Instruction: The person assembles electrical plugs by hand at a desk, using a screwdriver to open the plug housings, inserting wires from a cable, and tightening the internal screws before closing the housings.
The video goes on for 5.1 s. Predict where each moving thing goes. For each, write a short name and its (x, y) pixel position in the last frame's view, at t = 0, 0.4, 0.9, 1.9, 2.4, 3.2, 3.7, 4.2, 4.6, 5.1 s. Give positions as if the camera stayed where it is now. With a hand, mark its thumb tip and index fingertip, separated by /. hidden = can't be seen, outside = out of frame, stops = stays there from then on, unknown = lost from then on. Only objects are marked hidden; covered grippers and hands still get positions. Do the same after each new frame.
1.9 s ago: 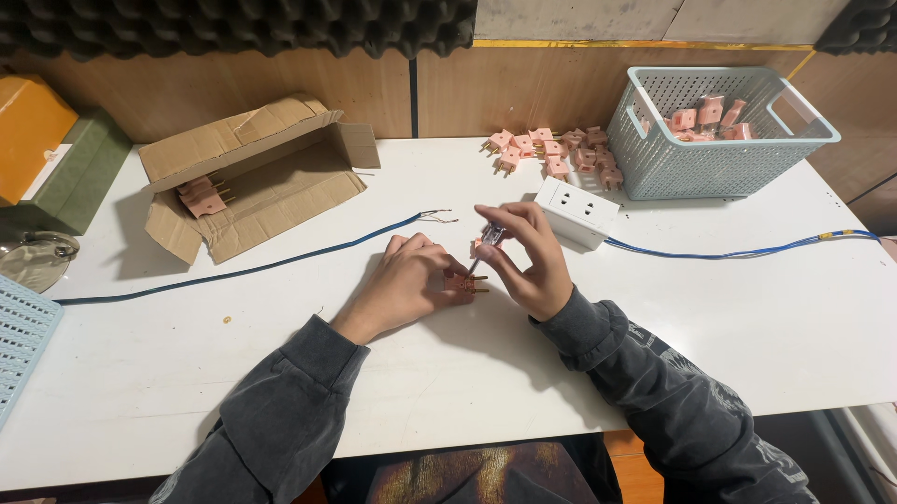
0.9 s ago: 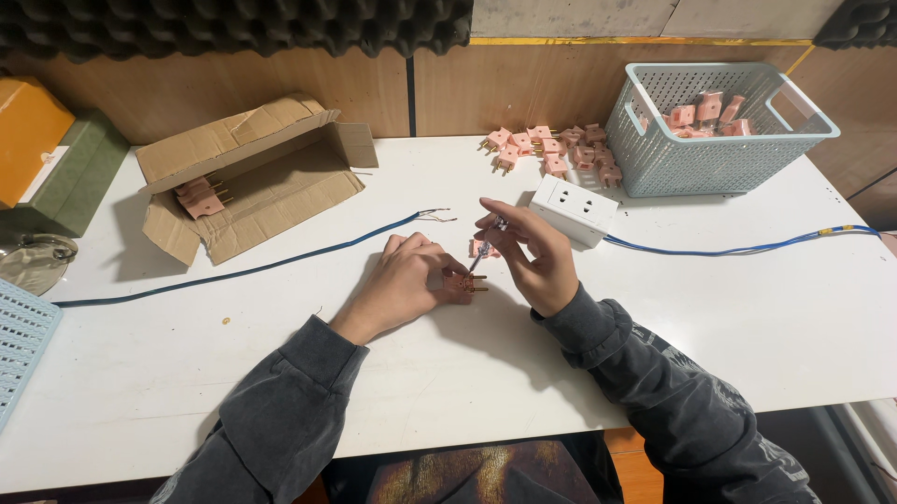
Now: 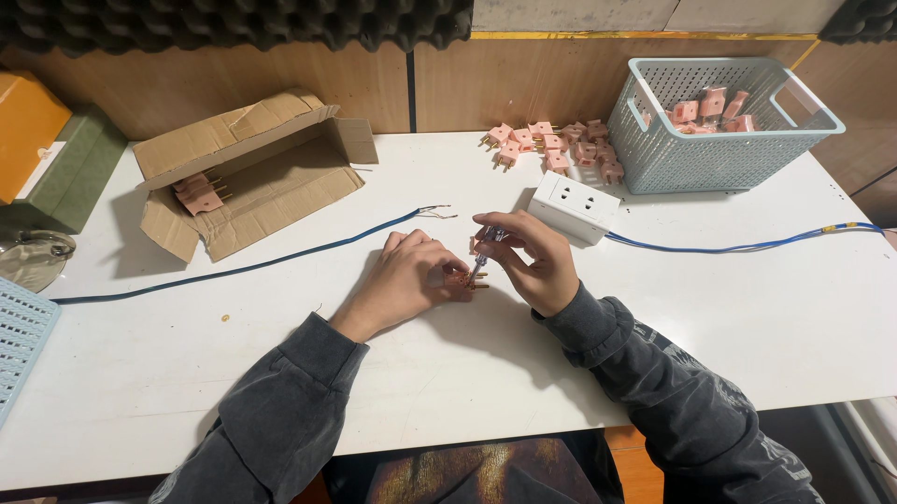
clear-handled screwdriver: (484, 248) (485, 248) (484, 248) (515, 202) (493, 214) (479, 213) stops
dark blue cable with stripped ends: (252, 267) (252, 267) (252, 267) (249, 268) (244, 270) (249, 284) (234, 287) (221, 292) stops
left hand: (469, 297)/(467, 271) (473, 298)/(462, 272) (465, 296)/(458, 272) (407, 211)/(401, 195) (418, 213)/(414, 212) (444, 242)/(444, 256) (445, 244)/(444, 262) (447, 246)/(446, 265) (444, 237)/(444, 255) (447, 258)/(429, 249)
right hand: (480, 244)/(476, 217) (494, 238)/(480, 207) (493, 238)/(481, 202) (529, 205)/(538, 197) (512, 231)/(512, 210) (478, 238)/(478, 234) (474, 244)/(479, 227) (475, 233)/(473, 238) (478, 249)/(480, 240) (485, 249)/(488, 242)

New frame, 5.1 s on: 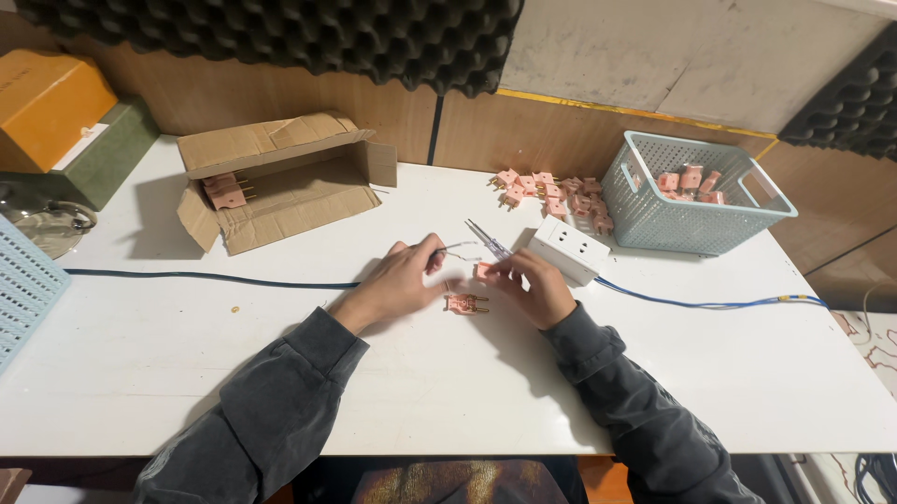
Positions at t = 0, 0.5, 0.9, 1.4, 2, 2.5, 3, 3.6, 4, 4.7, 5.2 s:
left hand: (459, 278)/(441, 269) (451, 313)/(442, 294) (455, 315)/(440, 292) (460, 283)/(444, 280) (465, 284)/(444, 281) (458, 259)/(449, 281) (459, 265)/(451, 284) (470, 309)/(453, 296) (461, 306)/(465, 281) (462, 308)/(466, 292) (465, 306)/(469, 293)
right hand: (489, 276)/(492, 271) (480, 297)/(486, 289) (482, 293)/(485, 288) (479, 288)/(479, 283) (477, 280)/(475, 273) (492, 264)/(491, 259) (488, 268)/(488, 260) (479, 284)/(478, 276) (479, 291)/(474, 288) stops

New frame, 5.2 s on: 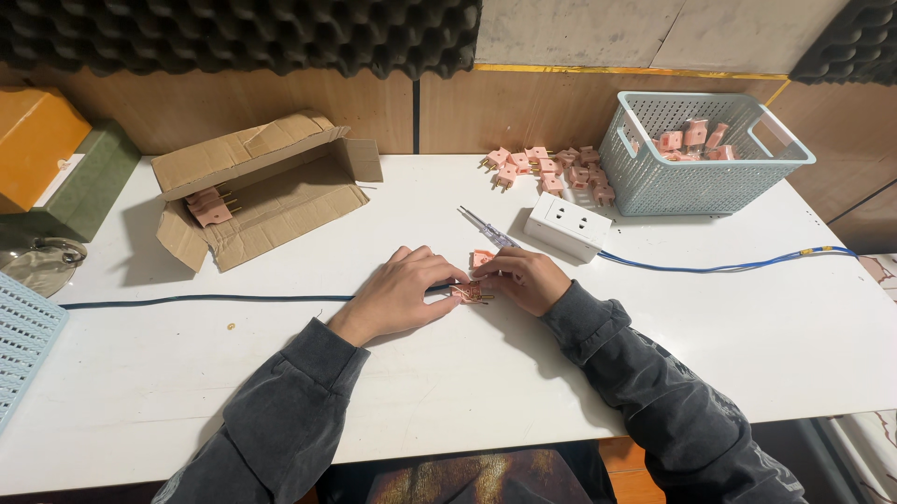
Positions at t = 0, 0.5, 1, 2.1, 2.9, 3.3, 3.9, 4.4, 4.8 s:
clear-handled screwdriver: (491, 231) (491, 231) (491, 231) (491, 231) (491, 231) (491, 231) (493, 233) (519, 213) (500, 244)
right hand: (481, 282)/(477, 275) (474, 281)/(474, 276) (478, 283)/(476, 276) (486, 284)/(484, 279) (487, 284)/(484, 281) (487, 284)/(484, 281) (512, 250)/(515, 241) (533, 190)/(524, 179) (514, 225)/(499, 213)

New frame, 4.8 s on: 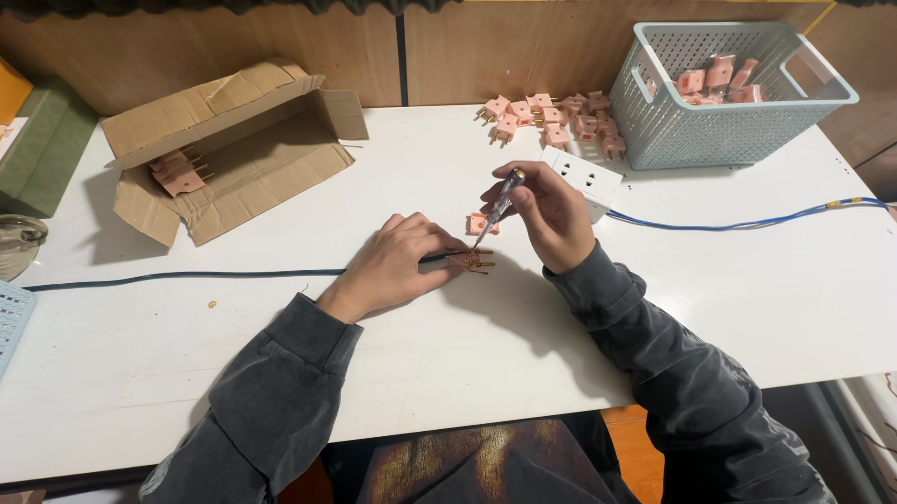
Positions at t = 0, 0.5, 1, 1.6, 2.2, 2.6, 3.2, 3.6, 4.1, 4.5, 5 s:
clear-handled screwdriver: (498, 209) (493, 212) (486, 217) (484, 214) (475, 216) (476, 215) (481, 217) stops
right hand: (513, 188)/(496, 174) (507, 198)/(485, 186) (494, 209)/(487, 177) (480, 211)/(480, 176) (482, 207)/(470, 183) (472, 212)/(476, 181) (481, 206)/(472, 184) (482, 205)/(474, 184) (486, 208)/(471, 186) (488, 209)/(476, 190) (473, 220)/(472, 188)

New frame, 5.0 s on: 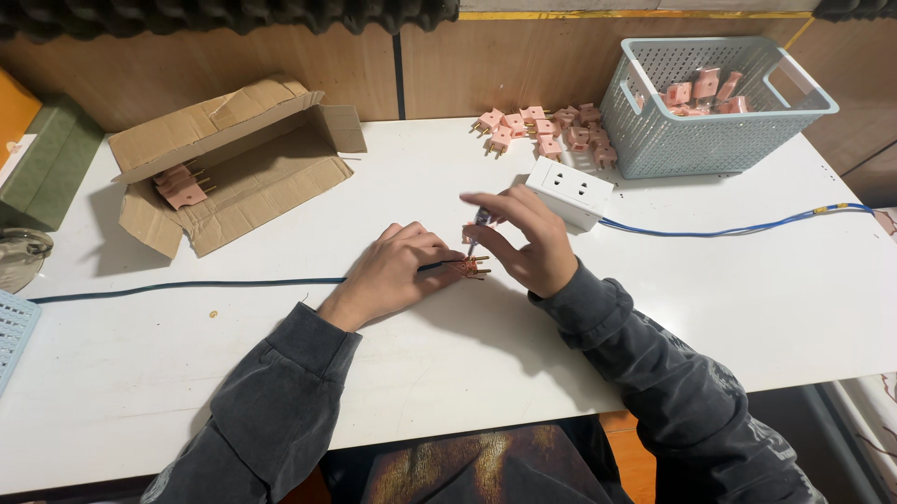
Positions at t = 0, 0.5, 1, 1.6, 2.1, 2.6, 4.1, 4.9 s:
clear-handled screwdriver: (478, 227) (486, 227) (482, 230) (510, 197) (483, 209) (492, 209) stops
left hand: (464, 279)/(464, 262) (465, 279)/(464, 261) (466, 279)/(465, 261) (459, 280)/(459, 272) (459, 271)/(454, 270) (456, 262)/(459, 264) (463, 256)/(458, 255) (459, 248)/(458, 253)
right hand: (469, 229)/(467, 198) (473, 221)/(467, 195) (479, 221)/(468, 196) (517, 200)/(523, 191) (493, 245)/(490, 234) (471, 292)/(480, 280) (479, 252)/(473, 249) (473, 252)/(468, 245)

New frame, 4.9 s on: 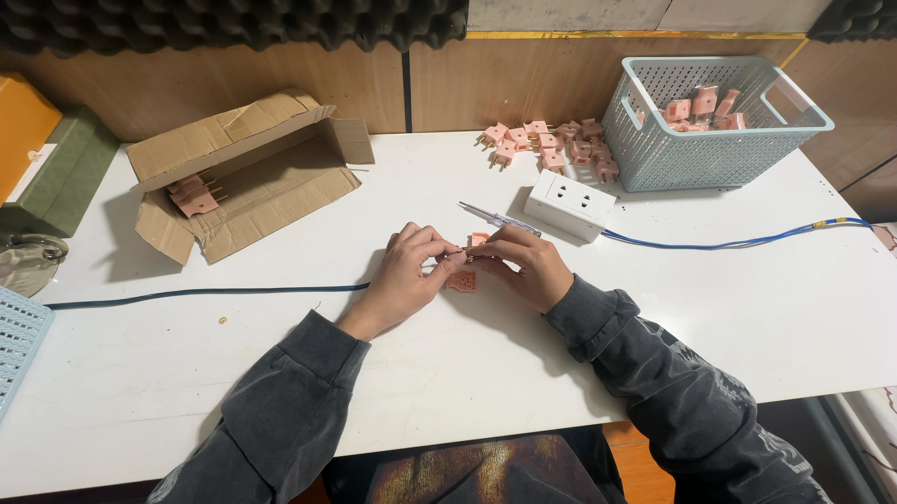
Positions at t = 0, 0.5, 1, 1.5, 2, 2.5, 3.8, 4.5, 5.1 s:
clear-handled screwdriver: (502, 220) (502, 220) (502, 220) (502, 220) (502, 220) (502, 220) (496, 221) (503, 183) (491, 242)
left hand: (465, 257)/(463, 262) (465, 258)/(462, 251) (463, 255)/(460, 257) (463, 260)/(462, 261) (458, 262)/(462, 252) (463, 287)/(471, 248) (458, 290)/(459, 277) (468, 292)/(463, 275) (472, 289)/(466, 281)
right hand: (478, 261)/(473, 254) (480, 250)/(476, 244) (481, 249)/(478, 241) (478, 259)/(473, 253) (477, 260)/(474, 257) (476, 282)/(474, 275) (509, 247)/(507, 236) (527, 183)/(526, 164) (508, 234)/(500, 222)

